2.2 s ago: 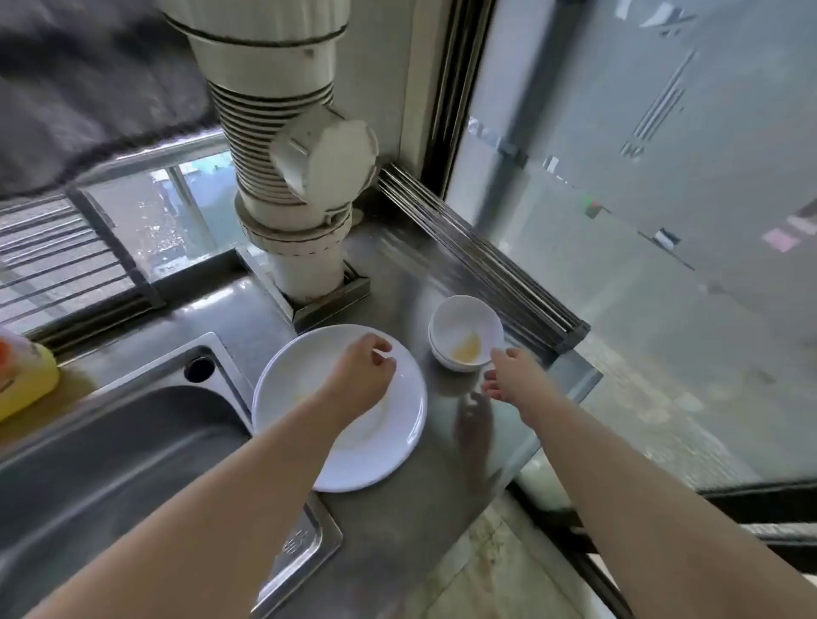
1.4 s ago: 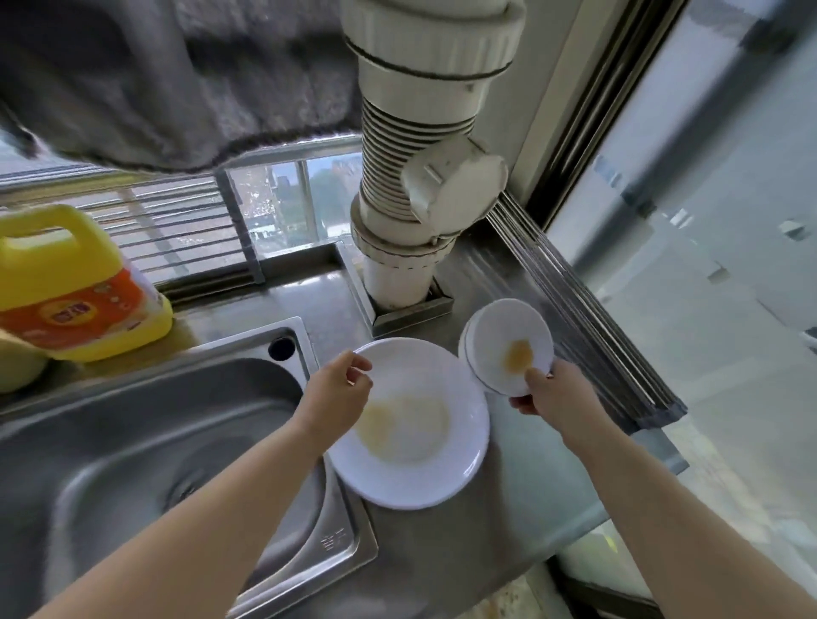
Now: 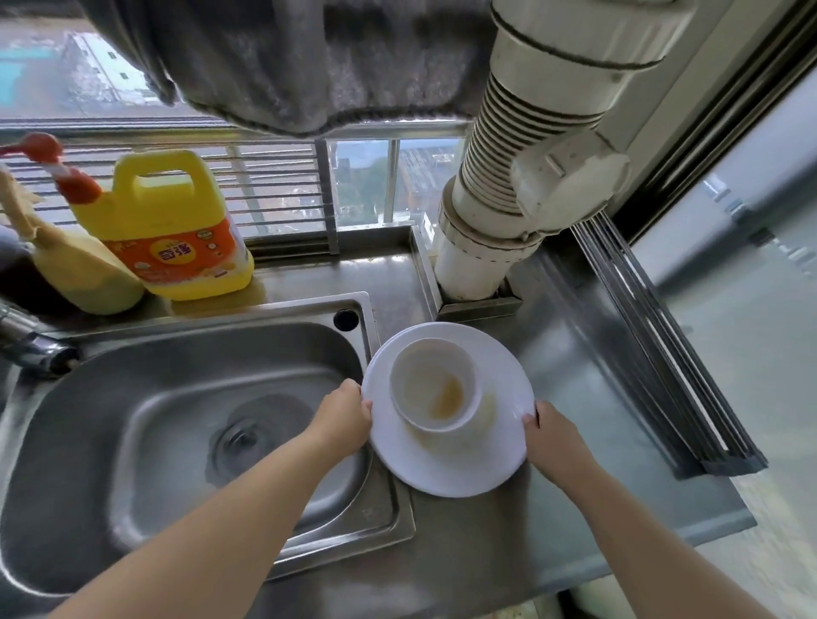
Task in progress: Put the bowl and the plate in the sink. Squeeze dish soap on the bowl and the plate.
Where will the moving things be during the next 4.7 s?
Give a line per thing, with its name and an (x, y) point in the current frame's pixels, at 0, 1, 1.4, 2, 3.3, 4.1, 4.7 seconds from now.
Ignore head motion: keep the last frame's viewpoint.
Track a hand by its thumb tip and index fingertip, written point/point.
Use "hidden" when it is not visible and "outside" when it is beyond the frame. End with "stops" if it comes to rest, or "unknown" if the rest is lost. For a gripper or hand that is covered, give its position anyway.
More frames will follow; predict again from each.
large white plate: (448, 410) (218, 431) (225, 442) (234, 449) (222, 466) stops
small white bowl with brown stain: (435, 384) (201, 418) (212, 435) (220, 447) (195, 452) stops
yellow dish soap pump bottle: (170, 234) (170, 234) (170, 234) (170, 234) (170, 234) (176, 242) (289, 408)
left hand: (365, 393)/(360, 397) (132, 467)/(135, 474) (150, 464)/(151, 464) (169, 466)/(167, 463) (109, 481)/(121, 464) (24, 368)/(42, 349) (154, 426)/(163, 424)
right hand: (529, 412)/(524, 423) (295, 402)/(305, 397) (295, 422)/(309, 423) (297, 433)/(309, 429) (227, 435)/(234, 416) (136, 196)/(158, 187) (225, 348)/(234, 321)

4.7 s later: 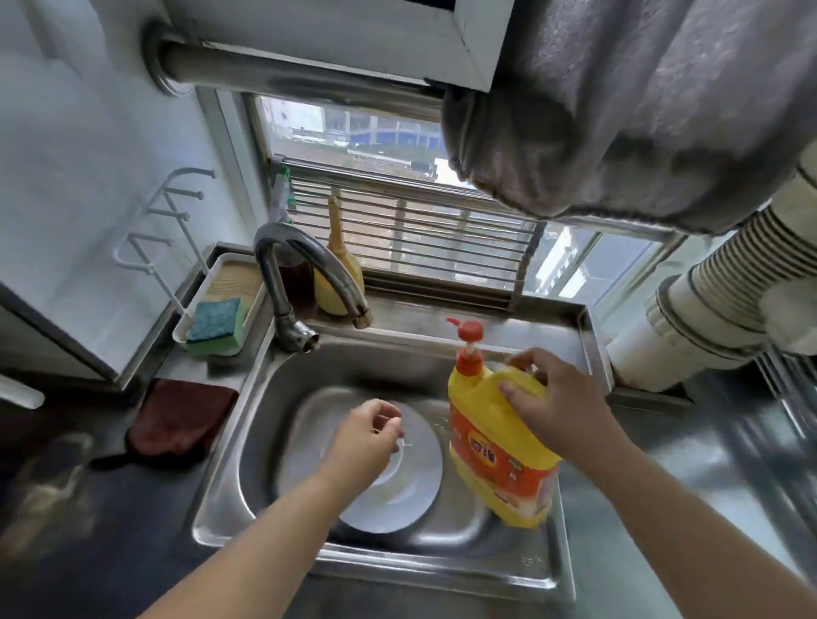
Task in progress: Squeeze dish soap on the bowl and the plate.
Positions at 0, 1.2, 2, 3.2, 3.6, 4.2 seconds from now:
yellow dish soap pump bottle: (503, 440) (522, 500) (468, 471) (480, 469) stops
left hand: (395, 419)/(403, 419) (460, 385)/(470, 411) (371, 379)/(396, 393) (375, 400)/(396, 409) (381, 408)/(396, 417) (381, 403)/(401, 413)
right hand: (498, 377)/(501, 356) (499, 446)/(501, 422) (405, 405)/(414, 392) (405, 408)/(415, 396) stops

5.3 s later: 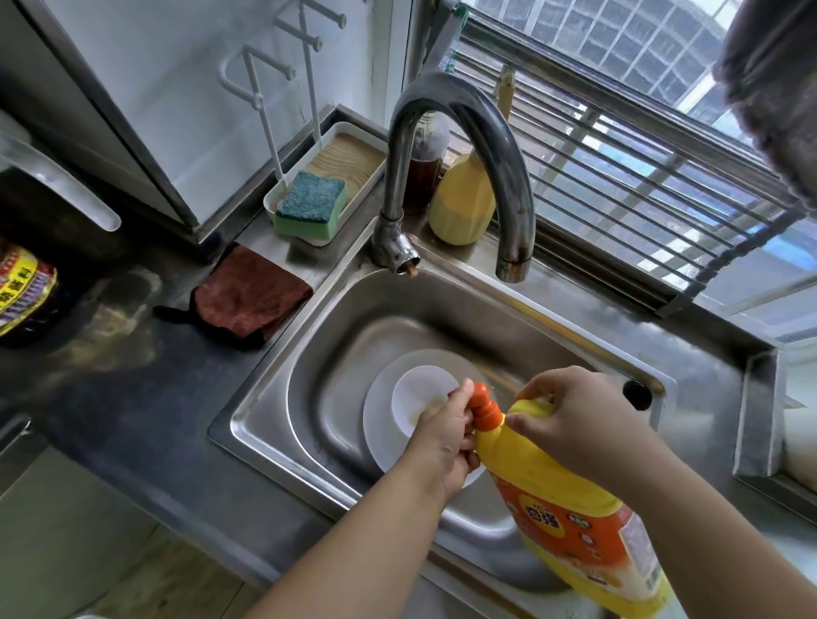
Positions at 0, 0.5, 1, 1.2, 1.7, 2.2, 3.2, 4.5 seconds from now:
yellow dish soap pump bottle: (566, 502) (576, 503) (564, 504) (560, 508) (588, 548) (612, 551) (547, 504) (560, 473)
left hand: (472, 383)/(478, 413) (472, 372)/(472, 418) (485, 348)/(496, 407) (518, 337)/(488, 398) (529, 349)/(535, 391) (583, 355)/(578, 405) (546, 407)/(539, 423) (474, 480)/(467, 471)
right hand: (503, 404)/(510, 390) (512, 410)/(522, 397) (524, 414)/(532, 398) (542, 426)/(555, 404) (572, 438)/(580, 417) (606, 431)/(612, 419) (528, 478)/(543, 450) (561, 448)/(577, 428)

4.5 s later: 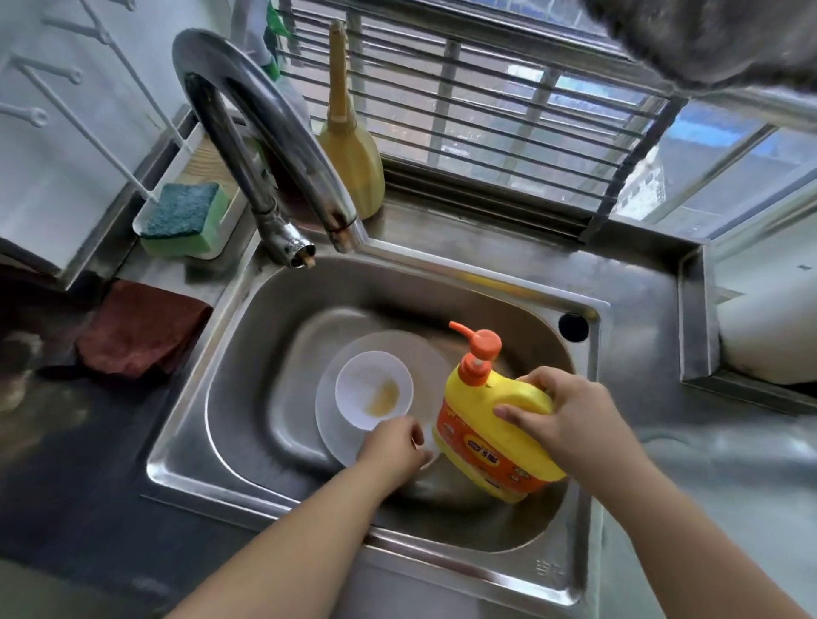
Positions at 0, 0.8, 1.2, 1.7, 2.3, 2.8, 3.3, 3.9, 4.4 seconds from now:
large white plate: (382, 401) (382, 401) (391, 406) (389, 402) (377, 397) (366, 384) stops
small white bowl with brown stain: (374, 389) (374, 389) (374, 391) (376, 387) (368, 380) (354, 375) (346, 371) stops
yellow dish soap pump bottle: (495, 429) (492, 430) (475, 416) (482, 416) (489, 416) (476, 416) (447, 452) stops
left hand: (432, 453)/(422, 447) (311, 398)/(302, 385) (331, 386)/(331, 388) (330, 375)/(335, 379) (315, 380)/(318, 378) (303, 379)/(295, 379) (366, 399)/(365, 413) (393, 368)/(414, 404) (401, 379)/(409, 414)
right hand: (490, 404)/(507, 378) (492, 422)/(506, 391) (486, 425)/(497, 387) (501, 443)/(504, 387) (504, 431)/(510, 392) (489, 424)/(498, 387) (441, 440)/(464, 418) (417, 433)/(439, 410) (422, 435)/(441, 415)

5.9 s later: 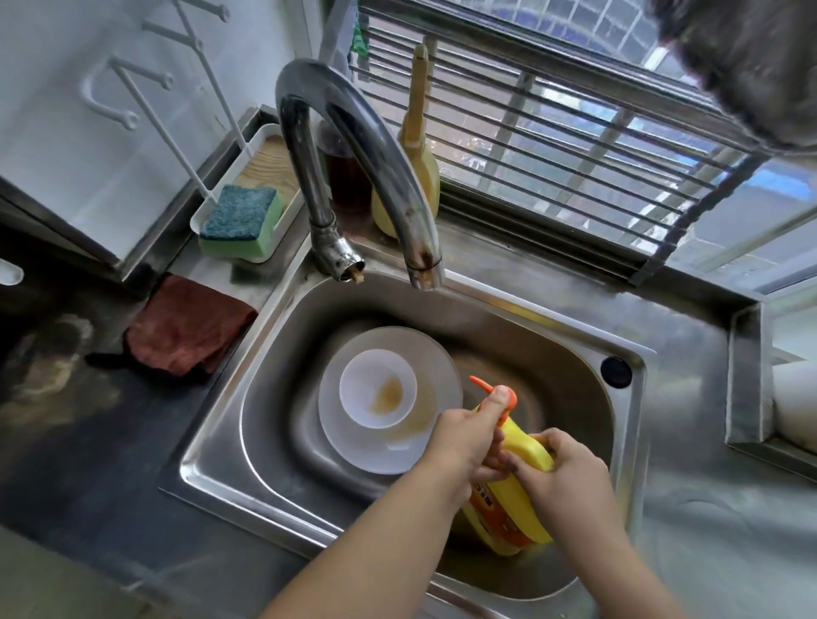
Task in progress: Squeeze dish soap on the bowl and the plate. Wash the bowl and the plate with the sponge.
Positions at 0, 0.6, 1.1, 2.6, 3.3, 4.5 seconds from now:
yellow dish soap pump bottle: (511, 488) (505, 487) (508, 471) (776, 409) (757, 410) (757, 410)
left hand: (502, 382)/(503, 426) (505, 383)/(504, 430) (469, 414)/(466, 447) (452, 392)/(441, 402) (344, 399)/(337, 409) (211, 221)/(188, 225)
right hand: (501, 445)/(523, 442) (501, 449)/(522, 448) (515, 461)/(535, 444) outside (426, 422)/(434, 407) (325, 365)/(326, 356)

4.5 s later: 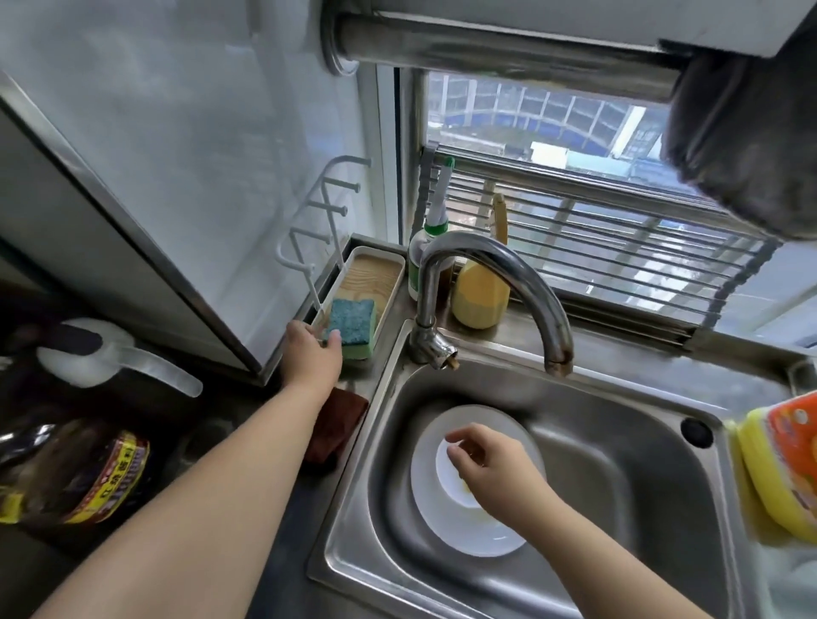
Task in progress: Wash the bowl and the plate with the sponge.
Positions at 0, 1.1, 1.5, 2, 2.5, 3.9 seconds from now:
small white bowl with brown stain: (462, 470) (462, 470) (466, 466) (471, 460) (551, 509) (578, 507)
green sponge: (351, 327) (546, 505) (533, 514) (553, 513) (647, 545) (571, 515)
left hand: (334, 330)/(313, 334) (488, 511)/(487, 494) (441, 463)/(428, 460) (437, 462)/(445, 453) (521, 505)/(514, 463) (571, 472)/(574, 451)
right hand: (448, 445)/(444, 437) (539, 508)/(567, 485) (527, 512)/(551, 477) (546, 515)/(568, 479) (642, 542)/(671, 510) (610, 583)/(582, 540)

